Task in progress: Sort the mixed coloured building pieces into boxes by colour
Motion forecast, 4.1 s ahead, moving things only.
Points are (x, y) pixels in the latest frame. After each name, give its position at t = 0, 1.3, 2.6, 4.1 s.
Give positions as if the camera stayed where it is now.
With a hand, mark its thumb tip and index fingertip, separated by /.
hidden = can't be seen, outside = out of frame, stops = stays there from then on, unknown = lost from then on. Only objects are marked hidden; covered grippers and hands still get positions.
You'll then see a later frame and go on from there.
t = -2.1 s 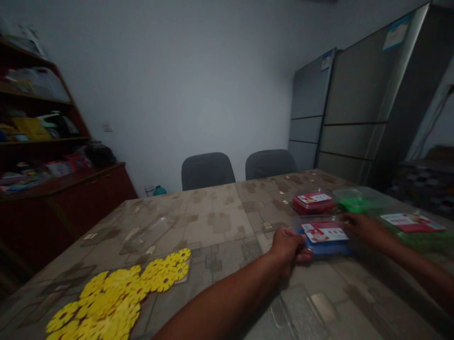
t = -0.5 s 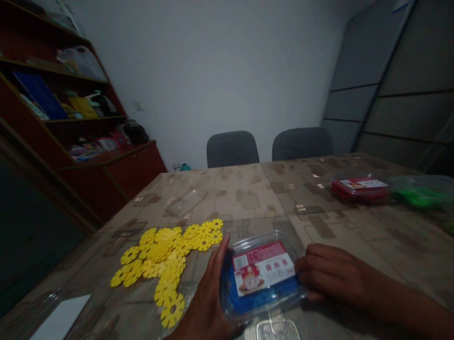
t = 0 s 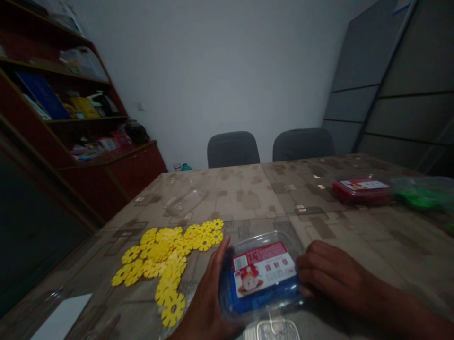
clear plastic tub for blue discs: (262, 283) (286, 308) (247, 301) (91, 241)
clear labelled lid of the blue-disc tub: (263, 267) (286, 291) (289, 216) (288, 215)
bunch of blue flower discs: (262, 294) (285, 322) (248, 305) (166, 238)
left hand: (250, 316)/(224, 242) outside/(231, 239) (213, 280)/(220, 258) (86, 265)/(79, 242)
right hand: (305, 290)/(299, 287) (306, 268)/(282, 244) (309, 224)/(311, 240) (308, 226)/(305, 223)

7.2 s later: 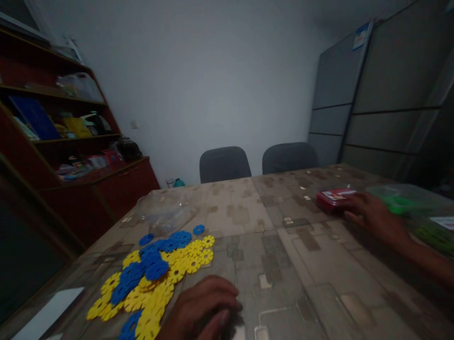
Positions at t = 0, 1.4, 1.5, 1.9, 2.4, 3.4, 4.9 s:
clear plastic tub for red pieces: (336, 203) (290, 307) (289, 312) (281, 319) (283, 320) (282, 322) (266, 297)
clear labelled lid of the red-piece tub: (338, 195) (287, 289) (284, 295) (280, 302) (281, 303) (279, 303) (266, 278)
bunch of red building pieces: (335, 205) (293, 315) (290, 322) (283, 330) (284, 331) (284, 333) (269, 302)
left hand: (225, 315)/(244, 310) outside/(251, 263) outside/(253, 264) outside/(249, 269) outside/(248, 269) outside/(247, 268) (259, 301)/(252, 244)
right hand: (345, 210)/(341, 204) (345, 305)/(325, 295) (344, 326)/(327, 310) outside outside outside (297, 277)/(316, 309)

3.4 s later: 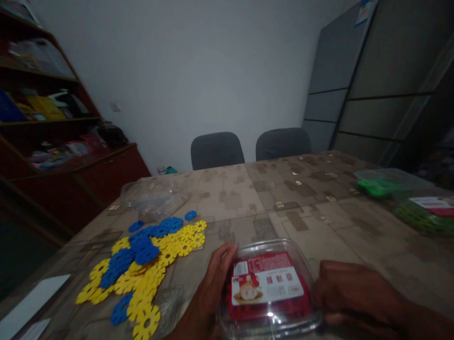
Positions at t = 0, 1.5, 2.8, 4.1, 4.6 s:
clear plastic tub for red pieces: (268, 297) (254, 275) (248, 302) (227, 272) (227, 267)
clear labelled lid of the red-piece tub: (266, 280) (254, 258) (246, 294) (228, 260) (227, 256)
bunch of red building pieces: (270, 306) (257, 279) (257, 304) (227, 267) (227, 265)
left hand: (248, 312)/(236, 249) (248, 278)/(243, 227) (261, 254)/(267, 231) (257, 287)/(253, 299) (259, 296)/(253, 296)
right hand: (337, 323)/(326, 324) (285, 255)/(301, 282) (273, 258)/(303, 278) (271, 312)/(264, 305) (261, 298)/(266, 303)

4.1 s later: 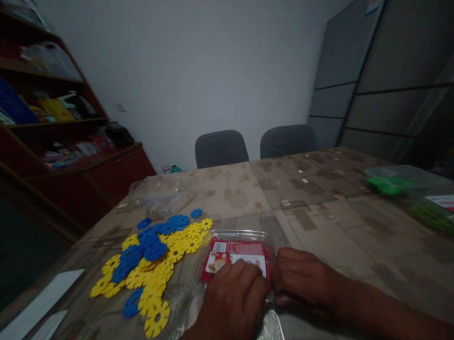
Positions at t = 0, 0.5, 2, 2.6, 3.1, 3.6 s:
clear plastic tub for red pieces: (236, 269) (235, 265) (237, 261) (252, 267) (262, 276) (269, 284)
clear labelled lid of the red-piece tub: (236, 258) (234, 254) (237, 250) (250, 251) (255, 253) (262, 245)
bunch of red building pieces: (236, 264) (235, 262) (237, 257) (255, 273) (263, 279) (269, 284)
left hand: (266, 286)/(262, 297) (268, 294)/(262, 294) (267, 274)/(265, 279) (238, 263)/(232, 222) (242, 264)/(232, 224) (230, 255)/(232, 231)
right hand: (282, 310)/(274, 303) (271, 297)/(275, 301) (283, 279)/(267, 273) (290, 280)/(277, 272) (288, 253)/(276, 238) (275, 242)/(263, 232)

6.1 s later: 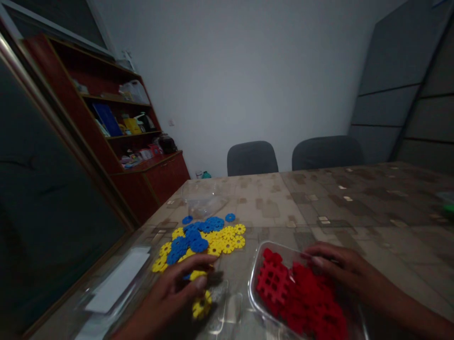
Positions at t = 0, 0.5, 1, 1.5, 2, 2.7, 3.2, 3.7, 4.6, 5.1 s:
clear plastic tub for red pieces: (303, 297) (251, 290) (183, 225) (170, 236) (161, 208) (177, 181) (197, 184) (203, 181) stops
bunch of red building pieces: (299, 297) (252, 290) (180, 238) (183, 258) (183, 258) (183, 258) (183, 258) (183, 258) (185, 257) (185, 252)
small red block: hidden hidden hidden (264, 228) (264, 228) (243, 227) (222, 226) stops
left hand: (204, 275)/(214, 261) (219, 268)/(227, 246) (160, 235)/(154, 212) (162, 242)/(162, 225) (159, 222)/(132, 200) (175, 184)/(170, 178) (187, 171)/(186, 171) (184, 189)/(177, 176) (189, 227)/(182, 209) unknown
right hand: (309, 255)/(300, 261) (307, 267)/(293, 271) (302, 274)/(293, 278) (303, 280)/(294, 281) outside/(225, 338) (250, 237)/(239, 225) (250, 232)/(239, 225) (230, 277)/(233, 228) (240, 226)/(232, 215) (263, 225)/(255, 224)

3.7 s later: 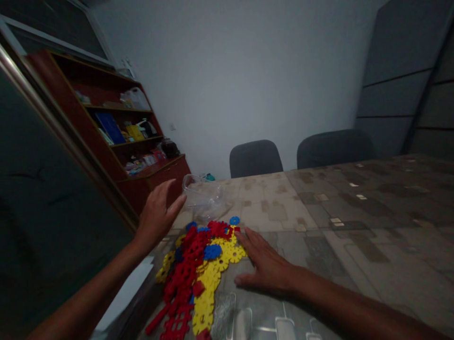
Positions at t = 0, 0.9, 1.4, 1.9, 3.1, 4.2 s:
translucent box of green discs: hidden hidden hidden hidden outside (312, 285)
left hand: (185, 195)/(177, 181) (191, 235)/(183, 216) unknown
right hand: (237, 288)/(238, 234) (245, 231)/(236, 219) (270, 229)/(261, 228) (283, 228)/(274, 228) outside (346, 315)/(321, 276)

